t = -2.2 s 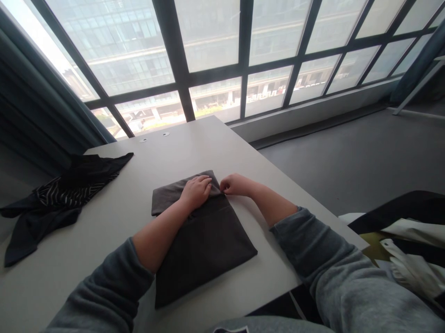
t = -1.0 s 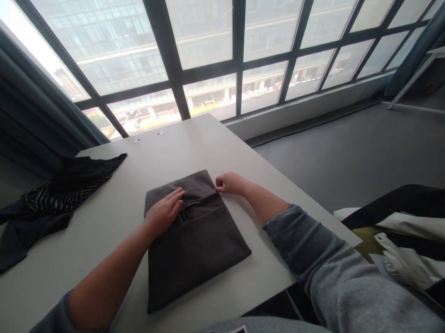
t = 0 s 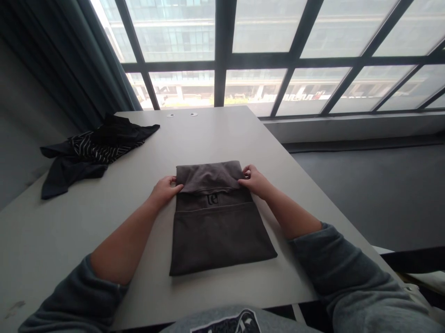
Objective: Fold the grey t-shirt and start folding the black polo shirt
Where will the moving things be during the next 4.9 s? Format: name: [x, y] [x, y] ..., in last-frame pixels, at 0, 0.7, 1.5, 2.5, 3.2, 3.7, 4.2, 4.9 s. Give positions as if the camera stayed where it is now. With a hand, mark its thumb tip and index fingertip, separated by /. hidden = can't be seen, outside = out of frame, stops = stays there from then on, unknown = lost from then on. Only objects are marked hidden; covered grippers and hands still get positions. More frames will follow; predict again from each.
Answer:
grey t-shirt: [218, 214] [216, 205] [216, 223] stops
left hand: [183, 185]/[181, 182] [183, 176]/[175, 164] [173, 217]/[171, 220] [219, 235]/[221, 213] [175, 216]/[173, 212] [178, 210]/[174, 198] [179, 214]/[177, 212] [203, 216]/[198, 199]
right hand: [239, 181]/[241, 172] [238, 179]/[230, 165] [256, 212]/[255, 214] [228, 223]/[223, 203] [253, 211]/[253, 201] [249, 207]/[252, 202] [255, 204]/[250, 201] [224, 214]/[222, 197]

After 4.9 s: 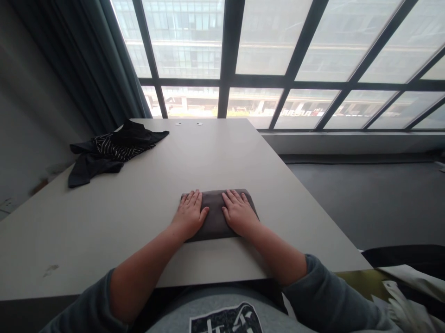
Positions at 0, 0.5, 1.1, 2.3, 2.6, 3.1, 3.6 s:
grey t-shirt: [215, 214] [214, 214] [214, 214] [218, 214] [217, 213] [218, 210] [207, 186]
left hand: [206, 207]/[202, 194] [196, 210]/[190, 195] [185, 236]/[184, 212] [176, 246]/[184, 231] [176, 246]/[182, 232] [166, 244]/[170, 225] [162, 241]/[166, 227]
right hand: [224, 205]/[223, 192] [236, 204]/[239, 191] [242, 209]/[242, 193] [242, 194]/[244, 193] [244, 208]/[243, 200] [247, 207]/[239, 198] [228, 166]/[217, 164]

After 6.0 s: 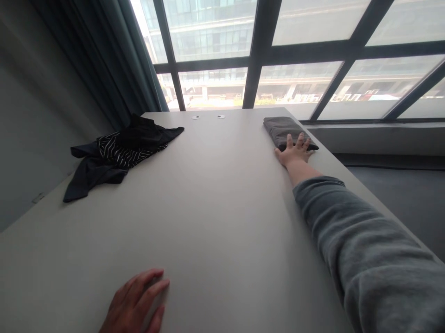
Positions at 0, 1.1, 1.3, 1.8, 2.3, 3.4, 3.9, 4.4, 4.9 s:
black polo shirt: [147, 134] [150, 134] [157, 138] [200, 197] [199, 189] [201, 208] [204, 210] [205, 209] [208, 215]
left hand: [157, 305]/[166, 283] [151, 156]/[151, 151] [165, 155]/[166, 154] [215, 256]/[221, 258] [201, 213]/[201, 193] [212, 252]/[208, 236] [203, 242]/[212, 240] [211, 248]/[218, 248] [215, 249]/[210, 241]
right hand: [275, 148]/[290, 135] [251, 175]/[257, 166] [252, 175]/[258, 165] [241, 185]/[237, 172] [220, 206]/[214, 199] [238, 258]/[232, 258] [247, 242]/[245, 241] [252, 233]/[250, 232] [252, 246]/[251, 248]

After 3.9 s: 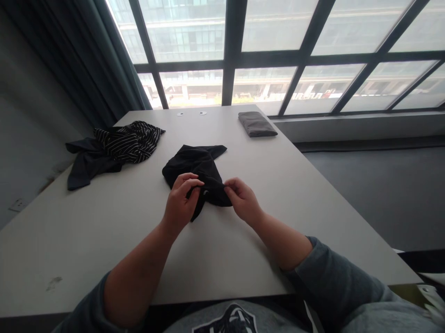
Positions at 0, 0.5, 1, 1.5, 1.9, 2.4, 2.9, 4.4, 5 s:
left hand: [197, 186]/[203, 186] [202, 191]/[207, 191] [205, 194]/[202, 192] [202, 191]/[202, 190] [197, 186]/[190, 190] [187, 184]/[185, 188] [204, 197]/[210, 194] [208, 205]/[212, 200] [189, 182]/[190, 180]
right hand: [225, 188]/[224, 189] [228, 182]/[227, 185] [228, 189]/[228, 192] [220, 198]/[222, 189] [232, 188]/[230, 184] [228, 187]/[228, 180] [228, 186]/[231, 180] [238, 176]/[242, 171] [228, 188]/[225, 170]

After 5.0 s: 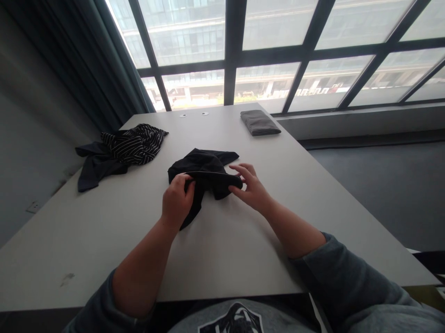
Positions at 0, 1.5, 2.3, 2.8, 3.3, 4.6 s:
black polo shirt: [202, 175] [203, 181] [203, 182] [204, 184] [205, 183] [206, 189]
left hand: [192, 182]/[192, 180] [218, 205]/[220, 197] [213, 199]/[214, 194] [212, 197]/[212, 206] [216, 202]/[215, 207] [189, 178]/[186, 176]
right hand: [231, 187]/[227, 170] [227, 195]/[225, 188] [229, 192]/[234, 188] [232, 190]/[236, 191] [225, 195]/[231, 196] [237, 176]/[236, 173]

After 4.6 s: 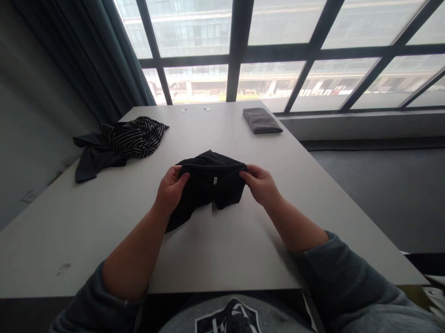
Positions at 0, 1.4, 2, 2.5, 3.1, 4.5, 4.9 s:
left hand: [190, 173]/[187, 171] [207, 189]/[202, 180] [196, 177]/[190, 185] [198, 178]/[186, 182] [208, 199]/[209, 195] [215, 202]/[214, 202] [218, 199]/[218, 201]
right hand: [239, 172]/[237, 169] [241, 169]/[243, 171] [233, 178]/[234, 171] [235, 175]/[235, 173] [233, 177]/[234, 178] [224, 201]/[226, 204] [226, 199]/[226, 201]

